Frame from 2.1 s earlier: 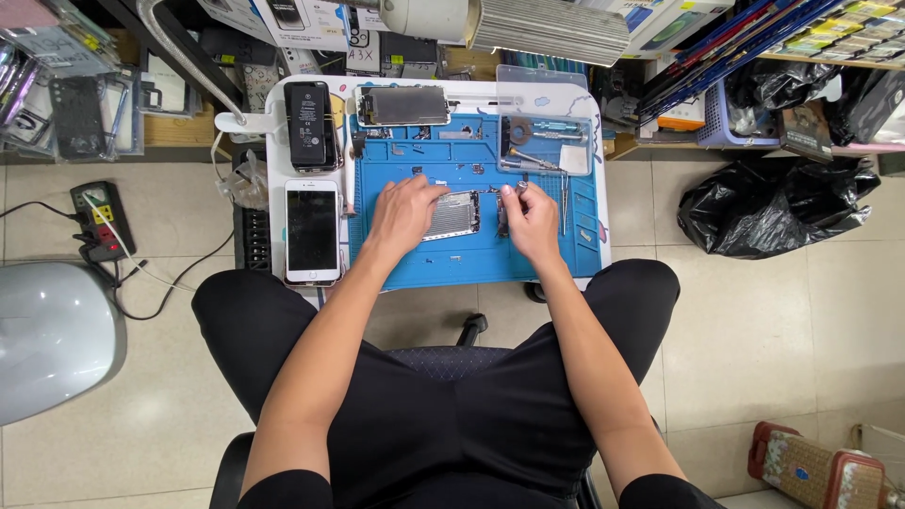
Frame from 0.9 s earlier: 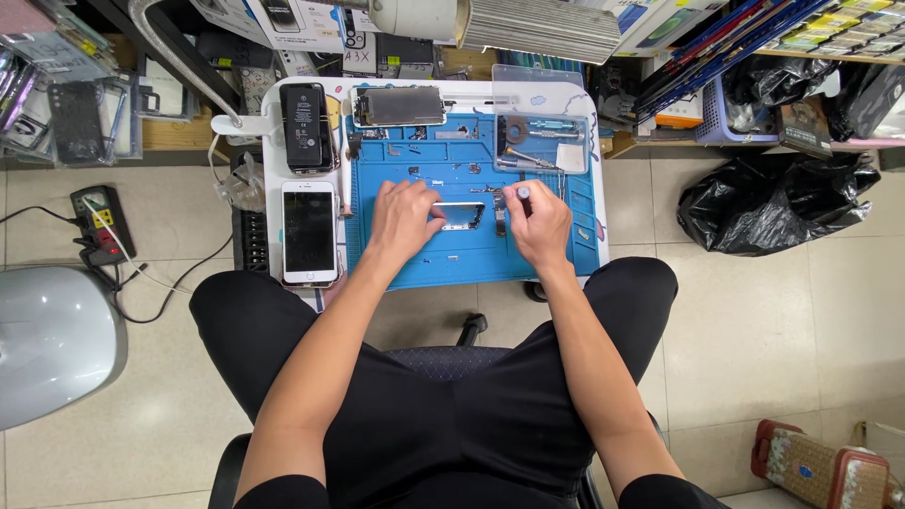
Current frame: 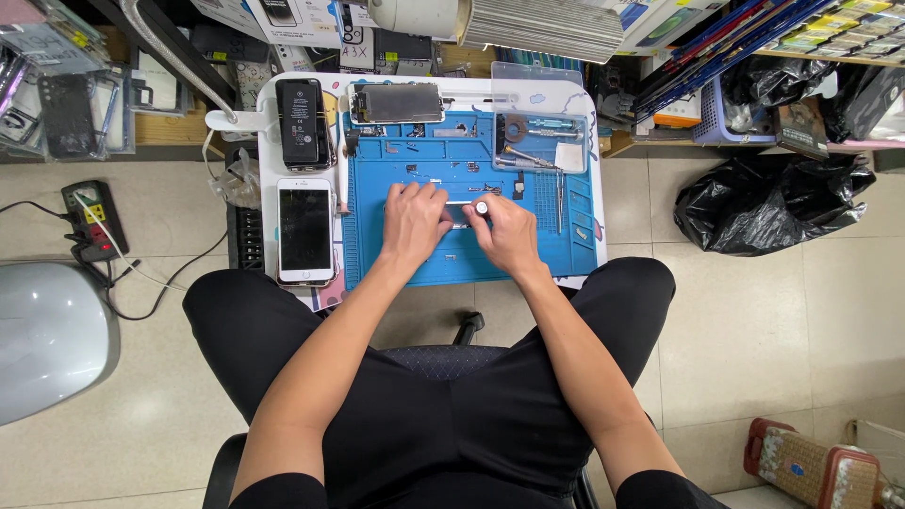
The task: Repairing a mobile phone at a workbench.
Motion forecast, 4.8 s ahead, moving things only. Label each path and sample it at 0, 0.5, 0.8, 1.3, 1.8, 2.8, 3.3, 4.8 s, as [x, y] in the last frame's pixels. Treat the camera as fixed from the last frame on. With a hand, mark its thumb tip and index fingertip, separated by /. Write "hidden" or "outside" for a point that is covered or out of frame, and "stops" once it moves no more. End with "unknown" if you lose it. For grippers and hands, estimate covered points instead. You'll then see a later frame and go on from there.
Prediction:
right hand: [469, 206]/[474, 214] [469, 207]/[475, 214] [469, 206]/[476, 213] [468, 207]/[475, 213] [469, 207]/[477, 211] [469, 206]/[477, 213] [468, 207]/[475, 208] [467, 203]/[463, 193]

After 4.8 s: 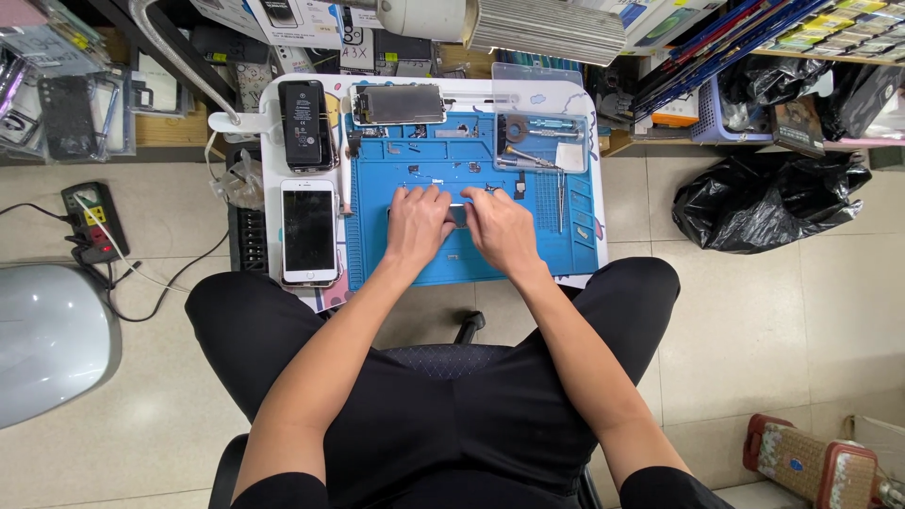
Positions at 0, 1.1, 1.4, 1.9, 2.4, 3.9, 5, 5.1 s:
left hand: [449, 225]/[442, 208] [432, 213]/[438, 200] [430, 215]/[440, 203] [416, 225]/[425, 205] [429, 218]/[438, 204] [429, 210]/[444, 201] stops

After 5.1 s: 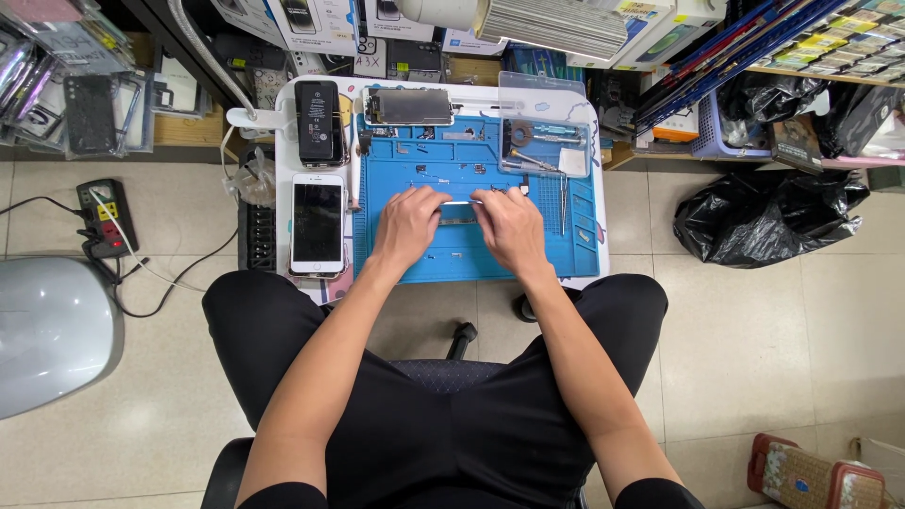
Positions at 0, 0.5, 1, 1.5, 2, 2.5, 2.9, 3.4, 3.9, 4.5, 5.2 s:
precision screwdriver: hidden hidden hidden [473, 220] [471, 222] [469, 222] [468, 222] [469, 222] [509, 207] [570, 157] [541, 203]
left hand: [435, 211]/[447, 200] [434, 211]/[447, 200] [433, 211]/[446, 200] [439, 220]/[445, 198] [439, 229]/[447, 194] [441, 231]/[446, 195] stops
right hand: [478, 203]/[473, 196] [484, 205]/[476, 193] [487, 204]/[477, 193] [486, 206]/[475, 199] [483, 207]/[472, 196] [482, 207]/[473, 196] [480, 207]/[472, 194] [482, 207]/[474, 194] [523, 189]/[512, 175] [573, 152]/[567, 142] [561, 193]/[551, 197]

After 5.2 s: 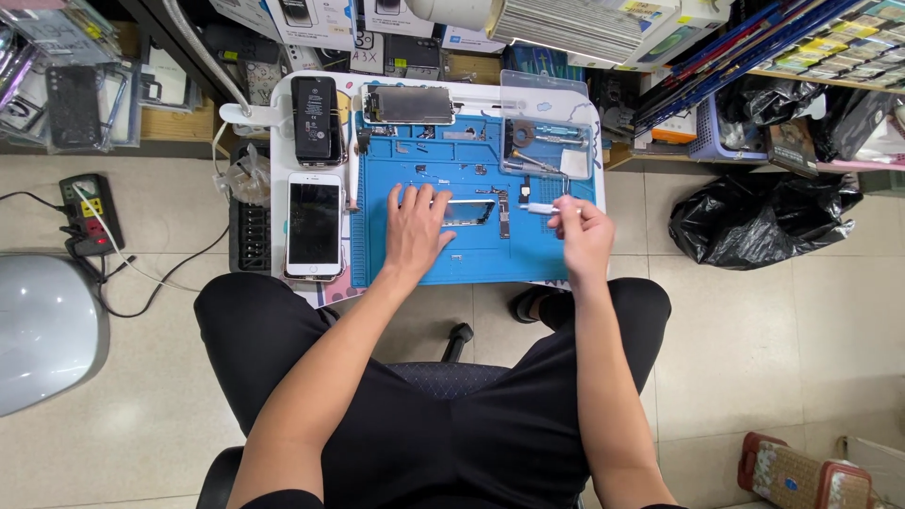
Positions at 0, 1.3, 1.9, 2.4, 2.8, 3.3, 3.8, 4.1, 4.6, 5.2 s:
precision screwdriver: [546, 208] [492, 225] [494, 223] [494, 222] [507, 214] [493, 216] [492, 215] [491, 215] [482, 209] [471, 203]
right hand: [566, 198]/[555, 203] [486, 223]/[484, 222] [486, 221]/[485, 222] [486, 219]/[485, 222] [498, 211]/[498, 213] [485, 212]/[488, 216] [482, 212]/[486, 215] [482, 212]/[486, 215] [474, 207]/[476, 209] [471, 194]/[468, 190]

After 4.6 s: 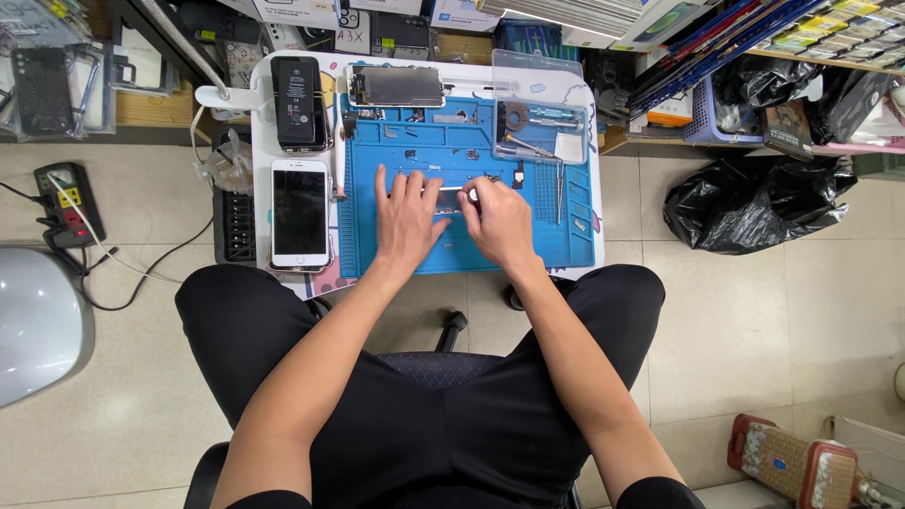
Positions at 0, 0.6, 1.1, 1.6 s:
right hand: [463, 194]/[465, 195] [460, 180]/[456, 176] stops

